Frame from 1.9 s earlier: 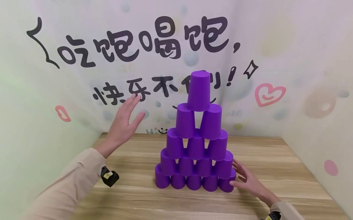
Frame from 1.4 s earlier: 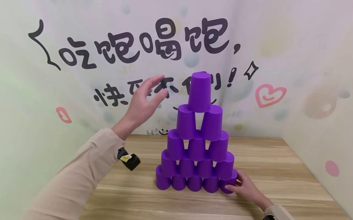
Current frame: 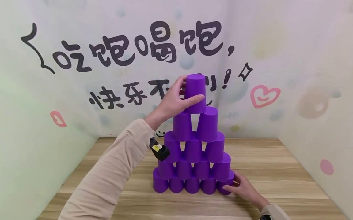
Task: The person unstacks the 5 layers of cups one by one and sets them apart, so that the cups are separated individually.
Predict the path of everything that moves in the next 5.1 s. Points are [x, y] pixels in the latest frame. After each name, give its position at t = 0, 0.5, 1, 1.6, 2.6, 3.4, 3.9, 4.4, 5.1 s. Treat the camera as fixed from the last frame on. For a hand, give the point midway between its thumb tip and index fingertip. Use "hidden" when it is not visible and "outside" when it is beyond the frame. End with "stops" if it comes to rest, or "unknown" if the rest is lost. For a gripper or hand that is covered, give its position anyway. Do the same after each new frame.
purple plastic cup: [195, 94] [179, 88] [130, 97] [107, 136] [108, 160] stops
left hand: [197, 87] [181, 81] [131, 92] [107, 131] [107, 158] [103, 152] [122, 119] [168, 104] [184, 114]

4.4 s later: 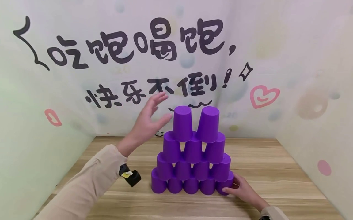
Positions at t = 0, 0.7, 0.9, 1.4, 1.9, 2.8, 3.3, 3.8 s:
purple plastic cup: [183, 123] [182, 124] [182, 123] [165, 113] [129, 123] [122, 160] stops
left hand: [169, 103] [185, 114] [185, 114] [165, 104] [128, 114] [121, 153] stops

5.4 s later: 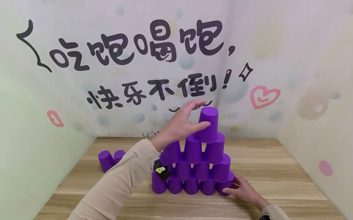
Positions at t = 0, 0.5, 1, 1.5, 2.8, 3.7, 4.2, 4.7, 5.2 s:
purple plastic cup: [208, 125] [207, 125] [193, 113] [151, 112] [137, 160] stops
left hand: [207, 112] [210, 116] [193, 103] [149, 105] [137, 155] [136, 152] [139, 149] [155, 125] [172, 135]

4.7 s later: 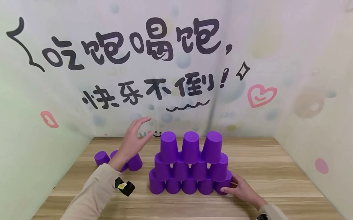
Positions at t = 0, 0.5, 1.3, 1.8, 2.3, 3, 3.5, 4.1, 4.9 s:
purple plastic cup: [169, 147] [169, 147] [144, 137] [98, 157] [92, 173] [93, 176] [89, 176] stops
left hand: [152, 126] [170, 135] [143, 129] [98, 149] [92, 164] [93, 167] [91, 165] [128, 129] [193, 136]

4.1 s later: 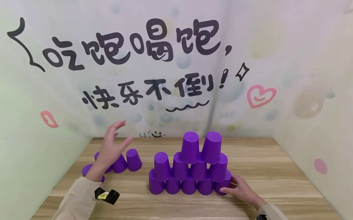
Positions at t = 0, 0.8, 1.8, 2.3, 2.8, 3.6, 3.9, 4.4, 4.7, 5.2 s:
purple plastic cup: [190, 147] [190, 147] [164, 136] [122, 152] [110, 171] [110, 175] [110, 175] [110, 170] stops
left hand: [128, 129] [193, 137] [166, 128] [122, 143] [112, 162] [110, 167] [109, 167] [111, 156] [131, 137] [187, 130]

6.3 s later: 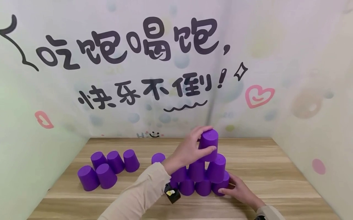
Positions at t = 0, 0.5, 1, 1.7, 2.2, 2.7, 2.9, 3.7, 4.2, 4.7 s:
purple plastic cup: [208, 145] [175, 133] [130, 144] [125, 172] [125, 175] stops
left hand: [214, 137] [178, 126] [130, 136] [127, 165] [126, 167] [125, 167] [124, 166] [140, 140] [160, 153] [162, 159]

